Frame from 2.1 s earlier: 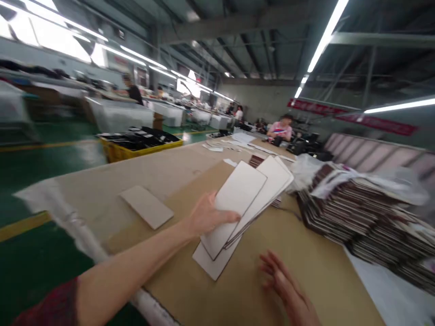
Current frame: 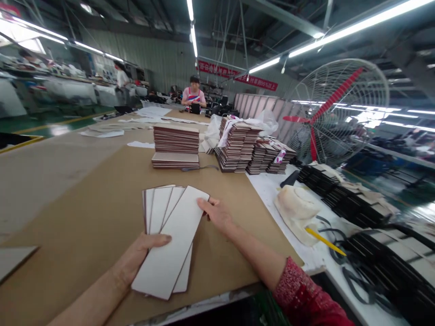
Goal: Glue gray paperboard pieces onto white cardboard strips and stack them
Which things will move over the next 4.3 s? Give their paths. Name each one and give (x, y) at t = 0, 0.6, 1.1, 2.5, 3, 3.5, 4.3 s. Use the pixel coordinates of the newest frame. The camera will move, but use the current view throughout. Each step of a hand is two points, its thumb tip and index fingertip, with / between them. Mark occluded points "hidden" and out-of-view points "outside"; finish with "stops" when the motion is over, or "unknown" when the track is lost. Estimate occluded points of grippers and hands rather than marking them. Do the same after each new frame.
bunch of white cardboard strips, thinning to one: (165, 235) (166, 234) (152, 231) (152, 228) (165, 236) stops
white cardboard strip: (171, 243) (175, 246) (227, 187) (233, 182) stops
white cardboard strip: hidden (184, 247) (163, 233) (232, 200) (238, 200) (239, 196) (239, 196)
white cardboard strip: hidden hidden hidden (155, 228) (169, 237) (184, 239) (243, 225)
left hand: (175, 240)/(181, 236) (167, 221)/(177, 222) (154, 216)/(153, 208) (163, 218)/(167, 210) (170, 229)/(173, 220) unknown
right hand: (199, 199)/(200, 207) (196, 201)/(195, 207) (243, 179)/(244, 179) (246, 188)/(249, 196) (226, 210)/(232, 197) (195, 201)/(198, 207) (235, 235)/(239, 216)

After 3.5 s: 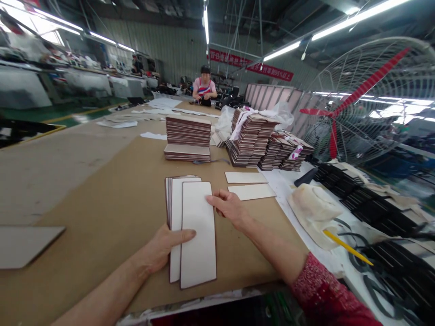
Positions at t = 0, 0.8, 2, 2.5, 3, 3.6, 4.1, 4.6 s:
bunch of white cardboard strips, thinning to one: (177, 227) (177, 225) (176, 232) (171, 228) (165, 224) (101, 240) (102, 236) (104, 233)
white cardboard strip: (198, 234) (257, 223) (260, 210) stops
white cardboard strip: hidden (185, 226) (265, 252) (275, 239) (266, 238) stops
white cardboard strip: hidden hidden (178, 234) (189, 224) (201, 213) (176, 184) (174, 179) (175, 173)
white cardboard strip: hidden hidden hidden hidden (167, 225) (102, 240) (134, 210) (161, 184)
right hand: (209, 196)/(212, 201) (248, 232)/(251, 212) (307, 243)/(313, 246) (258, 243)/(261, 225) (209, 187)/(217, 194) (180, 191)/(182, 195) (159, 189)/(170, 181) (164, 165)/(169, 172)

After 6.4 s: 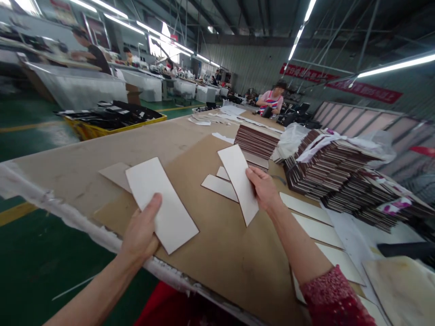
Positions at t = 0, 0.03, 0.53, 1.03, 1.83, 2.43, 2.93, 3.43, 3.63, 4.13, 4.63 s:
bunch of white cardboard strips, thinning to one: (161, 204) (159, 207) (198, 258) (201, 253) (199, 246) stops
white cardboard strip: (333, 262) (333, 262) (333, 262) (333, 262) (333, 262) (333, 262) (333, 262) (333, 262) (327, 265) (325, 265) (312, 260)
white cardboard strip: (340, 303) (340, 303) (340, 303) (340, 303) (340, 303) (340, 303) (340, 303) (340, 303) (340, 303) (352, 318) (354, 319)
white cardboard strip: (239, 184) (238, 188) (223, 215) (223, 215) (216, 215) stops
left hand: (163, 198)/(166, 194) (162, 200)/(164, 196) (196, 238)/(197, 230) unknown
right hand: (243, 172)/(239, 170) (239, 176)/(235, 175) (209, 235)/(206, 218) (220, 246)/(213, 237) (232, 210)/(246, 201) (241, 192)/(252, 189) (379, 285)/(355, 266) outside/(390, 317) (342, 279)/(341, 269) (321, 275)/(328, 265) outside/(359, 325)

